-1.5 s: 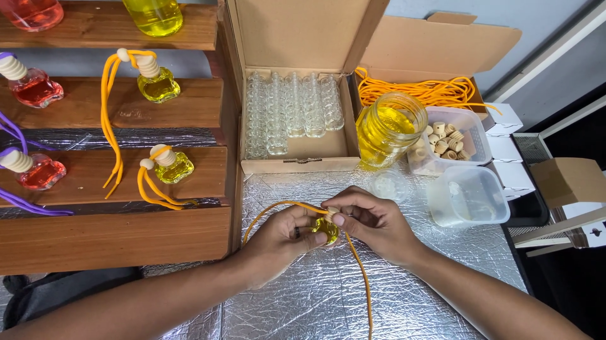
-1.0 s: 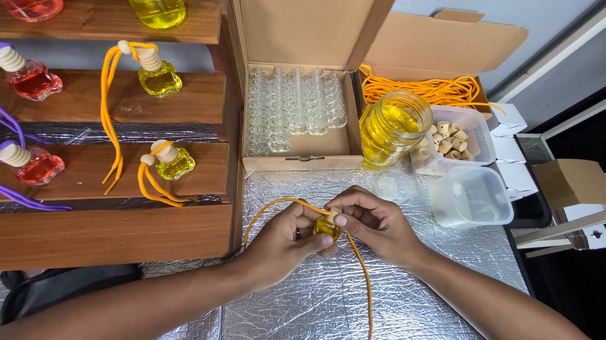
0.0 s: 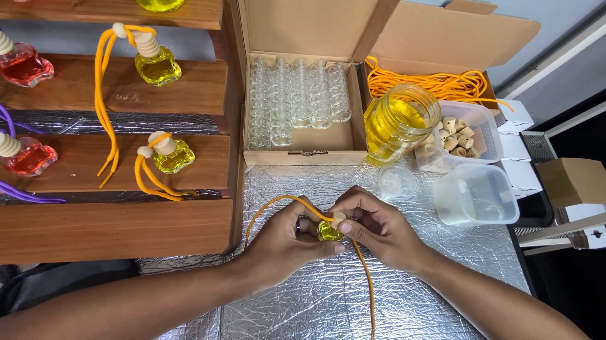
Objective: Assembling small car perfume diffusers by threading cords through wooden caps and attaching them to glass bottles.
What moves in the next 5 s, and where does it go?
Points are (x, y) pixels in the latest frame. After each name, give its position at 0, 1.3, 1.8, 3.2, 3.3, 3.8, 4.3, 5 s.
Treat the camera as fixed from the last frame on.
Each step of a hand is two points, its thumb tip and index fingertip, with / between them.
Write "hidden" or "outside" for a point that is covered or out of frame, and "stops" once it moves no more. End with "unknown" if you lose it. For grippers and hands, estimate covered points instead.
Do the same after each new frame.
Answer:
small yellow perfume bottle with wooden cap: (330, 228) (331, 232) (330, 232) (337, 208) stops
orange cord: (314, 210) (313, 212) (313, 212) (318, 189) (320, 188) (324, 193) (324, 191) (318, 191)
left hand: (341, 250)/(330, 226) (344, 253)/(327, 232) (343, 252)/(328, 231) (264, 233)/(275, 230) (260, 237)/(276, 227) (281, 276)/(306, 263) (322, 228)/(316, 230) (327, 230)/(334, 218)
right hand: (341, 225)/(330, 214) (338, 230)/(331, 219) (338, 231)/(331, 219) (351, 281)/(348, 282) (363, 285)/(355, 291) (355, 300)/(362, 296) (343, 246)/(349, 245) (336, 246)/(341, 246)

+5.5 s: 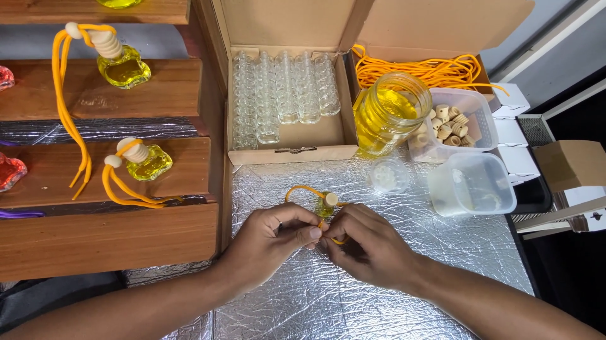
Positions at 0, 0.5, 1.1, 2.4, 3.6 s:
orange cord: (305, 189) (305, 189) (301, 189) (302, 190) (351, 224)
left hand: (320, 236)/(325, 232) (322, 237)/(327, 238) (321, 235)/(323, 238) (326, 246)/(320, 253) (324, 253)/(331, 250)
right hand: (325, 245)/(327, 241) (326, 239)/(328, 216) (324, 236)/(326, 221) (325, 239)/(330, 232) (575, 60)/(564, 80)

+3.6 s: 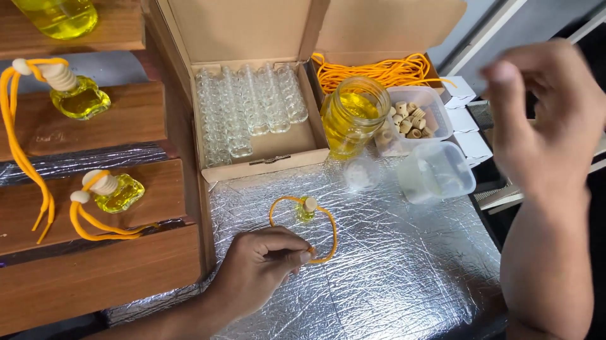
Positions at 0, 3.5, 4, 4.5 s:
orange cord: (331, 227) hidden hidden (317, 240)
right hand: (498, 60)/(493, 76) (392, 103)/(377, 110) (391, 103)/(381, 107) (449, 94)/(429, 91)

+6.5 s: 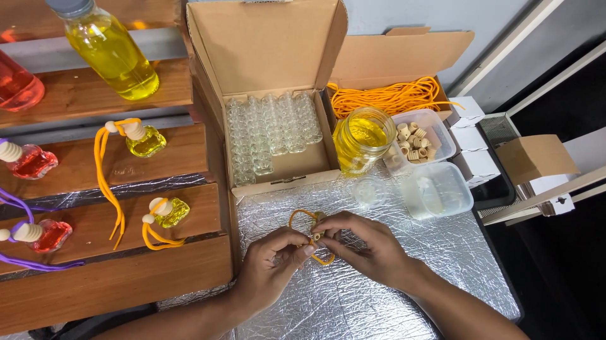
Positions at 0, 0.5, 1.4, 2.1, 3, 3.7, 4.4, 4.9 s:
orange cord: (313, 252) (315, 255) (311, 259) (312, 259) (314, 264) (331, 242) (326, 241) (357, 241)
small wooden bead: (316, 236) (315, 239) (310, 241) (310, 241) (311, 248) (319, 249) (320, 244) (322, 240)
left hand: (311, 250)/(313, 251) (312, 252)/(314, 251) (310, 252)/(311, 248) (311, 254)/(315, 240) (311, 256)/(313, 250) (317, 258)/(319, 247) (316, 249)/(317, 239) (320, 247)/(321, 238)
right hand: (322, 250)/(318, 228) (320, 251)/(313, 233) (317, 248)/(309, 236) (316, 247)/(314, 242) (316, 253)/(312, 247) (347, 237)/(346, 233) (320, 255)/(309, 238) (350, 248)/(346, 236)

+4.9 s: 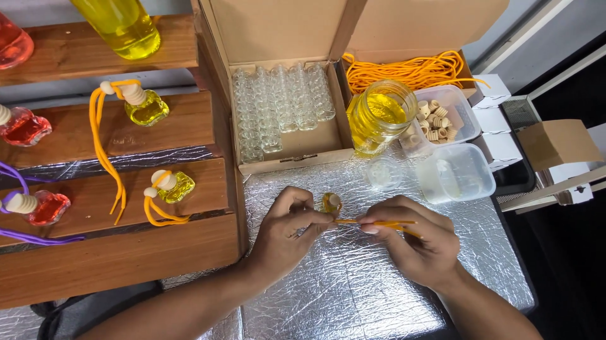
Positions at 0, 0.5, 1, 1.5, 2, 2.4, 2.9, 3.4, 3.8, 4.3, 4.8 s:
small yellow perfume bottle with wooden cap: (331, 202) (330, 200) (323, 206) (321, 212) (317, 209) (318, 213) (318, 211) (318, 212) (315, 212) (313, 206) (309, 203)
orange cord: (374, 224) (331, 255) (325, 267) (339, 260) (362, 244) (384, 259) (362, 225) (369, 250) (375, 255) (353, 223) (362, 253)
small wooden bead: (334, 222) (335, 209) (335, 214) (335, 220) (332, 217) (335, 218) (330, 218) (333, 216) (328, 215) (326, 211) (319, 210)
left hand: (332, 229)/(334, 220) (332, 217)/(338, 202) (329, 219)/(331, 196) (319, 217)/(328, 206) (318, 218)/(324, 205) (319, 223)/(326, 207) (320, 222)/(326, 207) (325, 221)/(326, 206) (320, 221)/(322, 209) (318, 216)/(321, 202) (308, 210)/(318, 199)
right hand: (369, 230)/(365, 218) (427, 300)/(368, 247) (331, 218)/(342, 224) (337, 222)/(337, 226) (345, 219)/(349, 227) (341, 224)/(341, 228) (334, 223)/(334, 226) (334, 222)/(334, 225) (331, 221)/(329, 224) (330, 220)/(328, 222) (331, 211)/(326, 217)

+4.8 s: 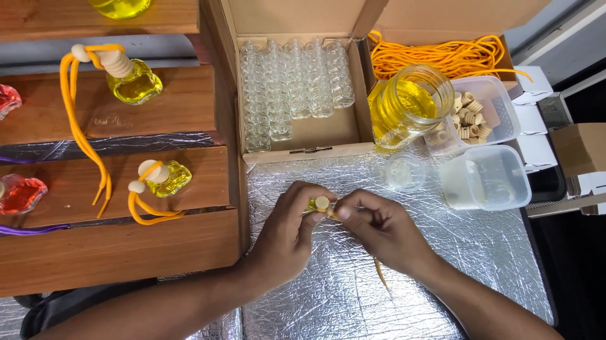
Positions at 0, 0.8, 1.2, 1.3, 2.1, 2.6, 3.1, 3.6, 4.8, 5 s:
small yellow perfume bottle with wooden cap: (319, 204) (328, 214) (342, 189) (344, 187) (335, 192) (330, 182) (328, 172) stops
orange cord: (378, 265) (342, 252) (309, 195) (312, 189) (282, 189) (265, 180) stops
small wooden bead: (330, 212) (323, 223) (339, 177) (341, 178) (329, 188) (322, 174) (320, 164) stops
left hand: (317, 212)/(330, 200) (317, 214)/(342, 191) (298, 198)/(312, 170) (305, 209)/(311, 179) (320, 234)/(314, 213) (335, 242)/(326, 200) (340, 236)/(323, 181) stops
right hand: (344, 215)/(337, 221) (331, 230)/(320, 203) (344, 207)/(339, 193) (345, 205)/(341, 185) (338, 208)/(336, 187) (337, 199)/(338, 179) (342, 196)/(339, 169) (339, 200)/(336, 163) (337, 206)/(336, 165) (335, 206)/(336, 165)

